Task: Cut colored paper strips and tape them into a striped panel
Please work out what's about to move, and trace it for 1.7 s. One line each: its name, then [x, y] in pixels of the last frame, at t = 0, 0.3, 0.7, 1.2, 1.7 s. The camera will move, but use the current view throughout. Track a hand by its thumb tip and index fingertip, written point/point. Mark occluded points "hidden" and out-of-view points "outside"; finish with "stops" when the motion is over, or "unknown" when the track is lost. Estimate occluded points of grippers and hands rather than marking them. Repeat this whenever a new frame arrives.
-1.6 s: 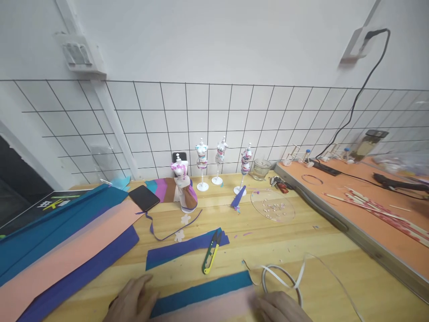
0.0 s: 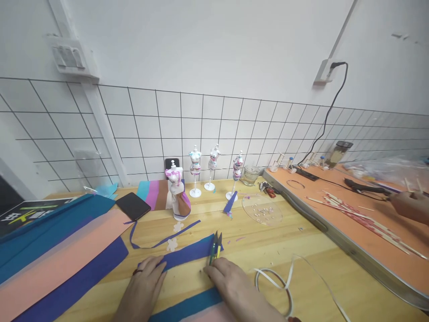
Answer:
yellow and green thread snips: [215, 250] [237, 239] [238, 235] stops
narrow purple paper strip: [188, 257] [188, 257] [187, 256] [184, 256] [183, 281]
left hand: [167, 272]/[167, 264] [166, 271]/[168, 266] [162, 269]/[167, 264] [160, 268]/[166, 262] [180, 290]/[182, 264]
right hand: [214, 276]/[205, 273] [238, 257]/[227, 260] [228, 250]/[224, 255] [227, 247]/[227, 257] [222, 252]/[219, 257]

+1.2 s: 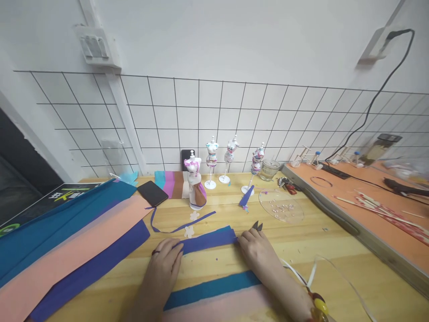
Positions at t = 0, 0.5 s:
narrow purple paper strip: [208, 243] [213, 267]
left hand: [180, 251]/[184, 246] [198, 273]/[200, 250]

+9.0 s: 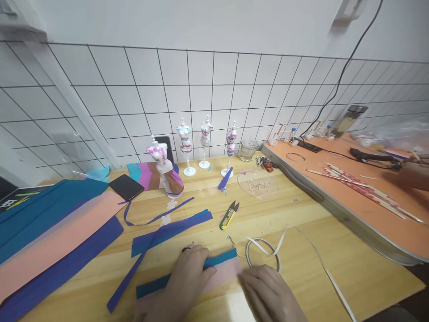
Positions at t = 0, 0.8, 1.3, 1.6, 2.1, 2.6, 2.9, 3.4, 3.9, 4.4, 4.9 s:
yellow and green thread snips: [229, 216] [229, 216] [229, 216] [230, 215] [251, 212] [290, 277] [265, 298] [263, 292] [254, 283] [251, 278] [250, 277]
teal and pink striped paper panel: [216, 271] [223, 266] [222, 266] [226, 268] [229, 275] [214, 283] [211, 281] stops
left hand: [210, 268]/[212, 265] [215, 271]/[216, 275] [235, 267]/[217, 280] [220, 272]/[215, 274] [236, 273]/[236, 272] [250, 260]/[248, 267] [256, 258]/[241, 264] [258, 255]/[249, 265] [255, 255]/[248, 264] stops
right hand: [251, 286]/[240, 278] [262, 273]/[252, 266] [257, 228]/[250, 228] [226, 217]/[227, 218] [248, 213]/[249, 214] [289, 269]/[291, 294] [276, 293]/[266, 316] [267, 279]/[252, 298] [259, 277]/[245, 291] [255, 278]/[245, 291] [253, 281]/[246, 293]

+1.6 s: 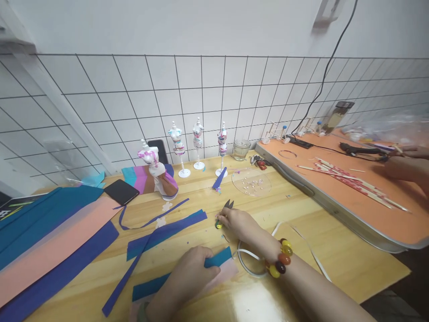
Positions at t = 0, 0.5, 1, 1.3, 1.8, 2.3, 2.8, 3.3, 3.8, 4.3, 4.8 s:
yellow and green thread snips: [224, 214] [245, 210] [279, 270] [257, 292] [255, 286] [247, 279] [244, 273] [243, 273] [243, 271] [244, 273] [243, 275]
teal and pink striped paper panel: [220, 266] [223, 273] [209, 281] [206, 279] [206, 279] [206, 279] [206, 279] [206, 279] [206, 279] [206, 279] [199, 281]
left hand: [213, 270]/[208, 271] [228, 270]/[229, 269] [242, 257]/[241, 263] [247, 254]/[233, 261] [249, 251]/[241, 262] [247, 251]/[240, 261] [247, 250]/[240, 261] [245, 251]/[239, 261] [247, 249]/[238, 259] [247, 246]/[239, 258] [233, 269]/[236, 247]
right hand: [220, 216]/[221, 217] [241, 211]/[242, 211] [276, 262]/[279, 286] [265, 286]/[258, 310] [258, 274]/[245, 293] [250, 272]/[239, 287] [246, 273]/[238, 287] [245, 276]/[239, 289] [245, 276]/[239, 289] [247, 278]/[240, 293] [245, 276]/[240, 292]

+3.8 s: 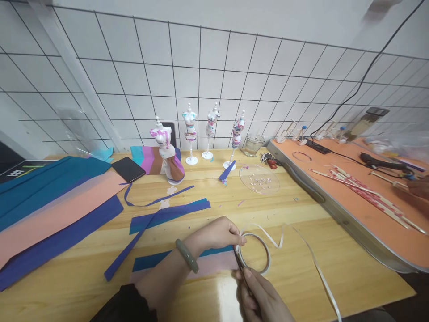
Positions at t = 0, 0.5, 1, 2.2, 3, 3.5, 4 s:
yellow and green thread snips: [241, 263] [243, 265] [241, 266] [250, 268] hidden hidden hidden
thin white tape roll: [254, 253] [254, 254] [255, 253] [255, 253] [250, 248] [230, 216] [229, 204]
left hand: [250, 244]/[238, 251] [251, 241]/[240, 251] [232, 260]/[236, 239] [231, 252]/[235, 239] [246, 246]/[243, 224] [233, 213]/[226, 199] [237, 210]/[236, 192]
right hand: [244, 268]/[235, 278] [247, 270]/[236, 282] [245, 268]/[236, 281] [252, 263]/[248, 289] unknown

